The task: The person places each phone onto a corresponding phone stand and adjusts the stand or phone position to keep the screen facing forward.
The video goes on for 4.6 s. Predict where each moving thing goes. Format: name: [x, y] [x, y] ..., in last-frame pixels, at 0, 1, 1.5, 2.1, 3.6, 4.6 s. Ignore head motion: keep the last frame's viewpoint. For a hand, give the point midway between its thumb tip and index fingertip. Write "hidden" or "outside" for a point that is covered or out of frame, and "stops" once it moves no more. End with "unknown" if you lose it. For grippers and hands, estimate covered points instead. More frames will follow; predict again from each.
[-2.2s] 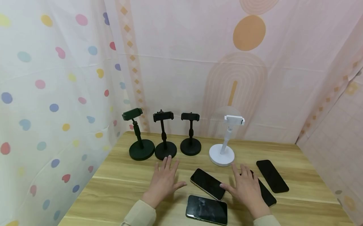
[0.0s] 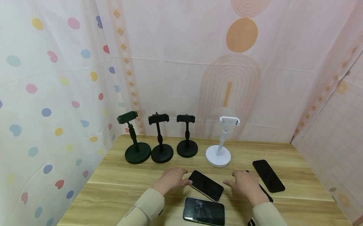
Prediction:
white phone stand: [222, 143] [222, 143] [222, 143] [215, 145] stops
left hand: [181, 176] [177, 180] [175, 182] [177, 183] [179, 183] [179, 186]
right hand: [220, 178] [219, 137] [214, 136] [207, 138] [225, 146] unknown

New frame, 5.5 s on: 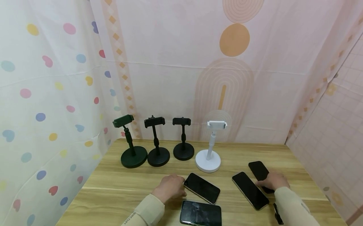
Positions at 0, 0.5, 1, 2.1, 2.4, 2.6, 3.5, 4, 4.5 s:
black smartphone: [263, 176] [262, 176] [262, 176] [256, 171] [250, 167] [246, 165] [234, 155] [234, 149] [234, 147]
left hand: [176, 188] [177, 189] [177, 188] [180, 179] [183, 172] [186, 165] [196, 141] [202, 128] [203, 124]
right hand: [253, 181] [254, 181] [254, 184] [245, 179] [239, 177] [236, 174] [225, 161] [225, 155] [224, 154]

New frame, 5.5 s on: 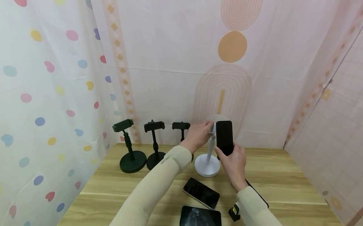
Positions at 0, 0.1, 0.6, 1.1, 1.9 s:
black smartphone: [225, 137] [222, 136] [217, 130] [215, 129] hidden
right hand: [214, 145] [213, 143] [208, 137] [206, 135] unknown

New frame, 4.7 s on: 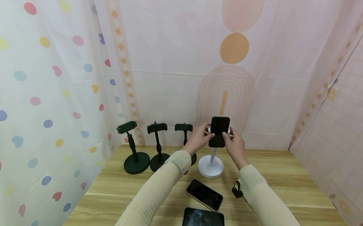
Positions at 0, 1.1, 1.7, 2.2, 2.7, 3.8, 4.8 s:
left hand: [204, 129] [198, 141] [190, 151] [185, 156] [180, 159] [176, 147] [180, 140]
right hand: [218, 129] [223, 139] [223, 145] [218, 156] [213, 170] [211, 198] [212, 192]

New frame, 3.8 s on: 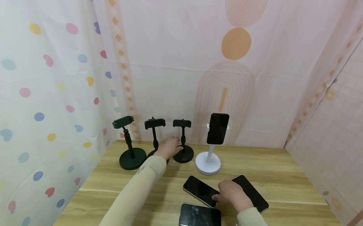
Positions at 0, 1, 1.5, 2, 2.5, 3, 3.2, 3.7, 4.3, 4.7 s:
short black phone stand: [183, 140] [184, 143] [185, 147] [184, 147] [184, 148] [184, 148] [184, 147] [184, 148] [184, 147] hidden
left hand: [173, 144] [177, 137] [177, 140] [177, 143] [173, 138] [174, 129] [177, 130] stops

